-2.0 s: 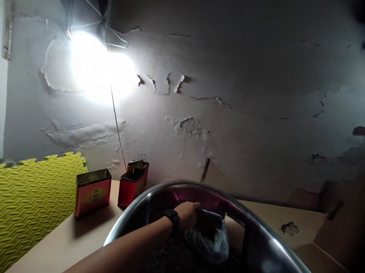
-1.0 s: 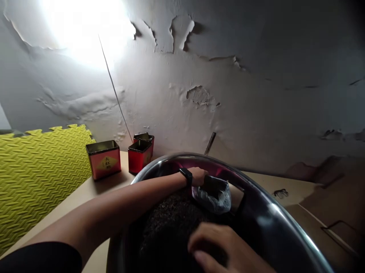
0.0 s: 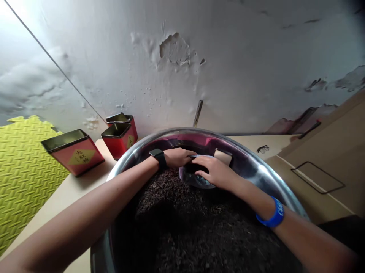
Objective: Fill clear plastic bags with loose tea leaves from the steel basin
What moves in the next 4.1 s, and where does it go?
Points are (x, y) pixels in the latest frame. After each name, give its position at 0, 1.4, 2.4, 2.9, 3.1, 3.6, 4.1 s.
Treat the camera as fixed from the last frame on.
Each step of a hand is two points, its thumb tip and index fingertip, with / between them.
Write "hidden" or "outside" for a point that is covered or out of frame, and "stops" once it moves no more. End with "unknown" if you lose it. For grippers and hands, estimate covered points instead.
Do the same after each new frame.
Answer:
red tea tin lined with a clear plastic bag: (198, 172) (218, 249) (216, 229) stops
left hand: (194, 160)/(199, 157) outside/(201, 259) (183, 252)/(196, 244) (189, 258)/(197, 246) (189, 258)/(201, 247) (184, 256)/(198, 243) (182, 259)/(199, 246)
right hand: (196, 173)/(190, 166) (249, 230)/(226, 211) outside/(209, 252) outside outside outside outside

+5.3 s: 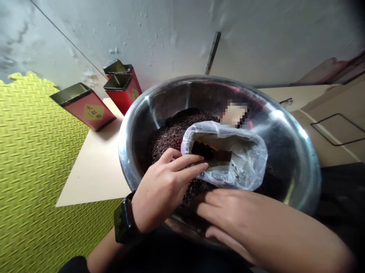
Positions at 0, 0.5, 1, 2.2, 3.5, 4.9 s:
red tea tin lined with a clear plastic bag: (224, 155) (221, 156) (221, 157) (220, 159) (220, 159) (220, 162)

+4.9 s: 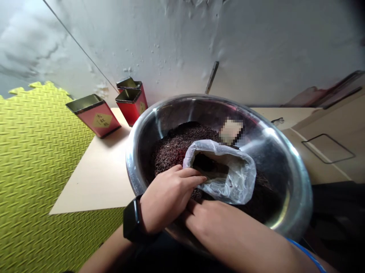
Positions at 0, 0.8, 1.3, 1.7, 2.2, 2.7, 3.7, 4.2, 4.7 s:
red tea tin lined with a clear plastic bag: (220, 171) (218, 170) (217, 170) (218, 170) (216, 168) (210, 162) (215, 138) (217, 128) (208, 117)
left hand: (194, 182)/(208, 181) (195, 186)/(207, 181) (194, 184)/(208, 180) (194, 184)/(207, 180) (198, 185)/(209, 183) (192, 184)/(194, 190) (248, 164)/(246, 163) (219, 92)/(220, 90) unknown
right hand: (195, 228)/(186, 225) (197, 227)/(199, 224) unknown

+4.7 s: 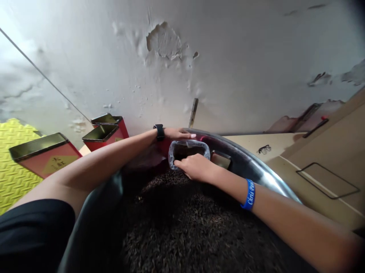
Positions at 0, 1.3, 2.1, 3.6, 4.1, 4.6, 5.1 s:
red tea tin lined with a clear plastic bag: (189, 155) (192, 142) (194, 147) (192, 160) (192, 160) (194, 163) (189, 158)
right hand: (185, 168)/(179, 167) (171, 198)/(164, 179) unknown

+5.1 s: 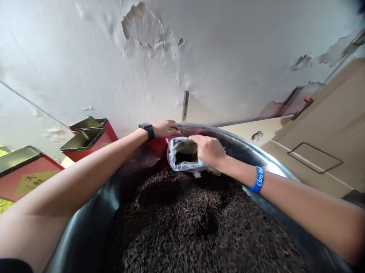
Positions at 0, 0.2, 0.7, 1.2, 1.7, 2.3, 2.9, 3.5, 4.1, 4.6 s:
red tea tin lined with a clear plastic bag: (187, 155) (186, 164) (188, 168) (185, 165) (193, 171) (193, 166) (193, 170) (194, 167) (193, 168) (193, 163)
left hand: (180, 133)/(179, 131) (176, 137)/(177, 134) (179, 154)/(186, 151) (182, 163)/(194, 147) (183, 178)/(197, 153) (182, 174)/(198, 153) (184, 177)/(199, 153) (183, 176)/(199, 153) (185, 172)/(199, 152) (186, 163)/(202, 151)
right hand: (199, 145)/(188, 138) (193, 154)/(179, 146) (192, 155)/(185, 153) (177, 175)/(170, 169) (184, 225)/(179, 213) (192, 180)/(190, 182) (187, 230)/(189, 215) (187, 192)/(186, 191) (195, 216)/(191, 216) (191, 174)/(188, 175)

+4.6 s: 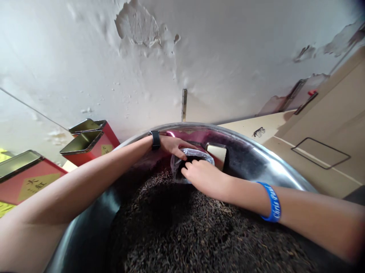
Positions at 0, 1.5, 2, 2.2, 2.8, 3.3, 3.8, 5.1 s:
right hand: (190, 174)/(187, 175) (191, 154)/(190, 158) (191, 143)/(189, 145) unknown

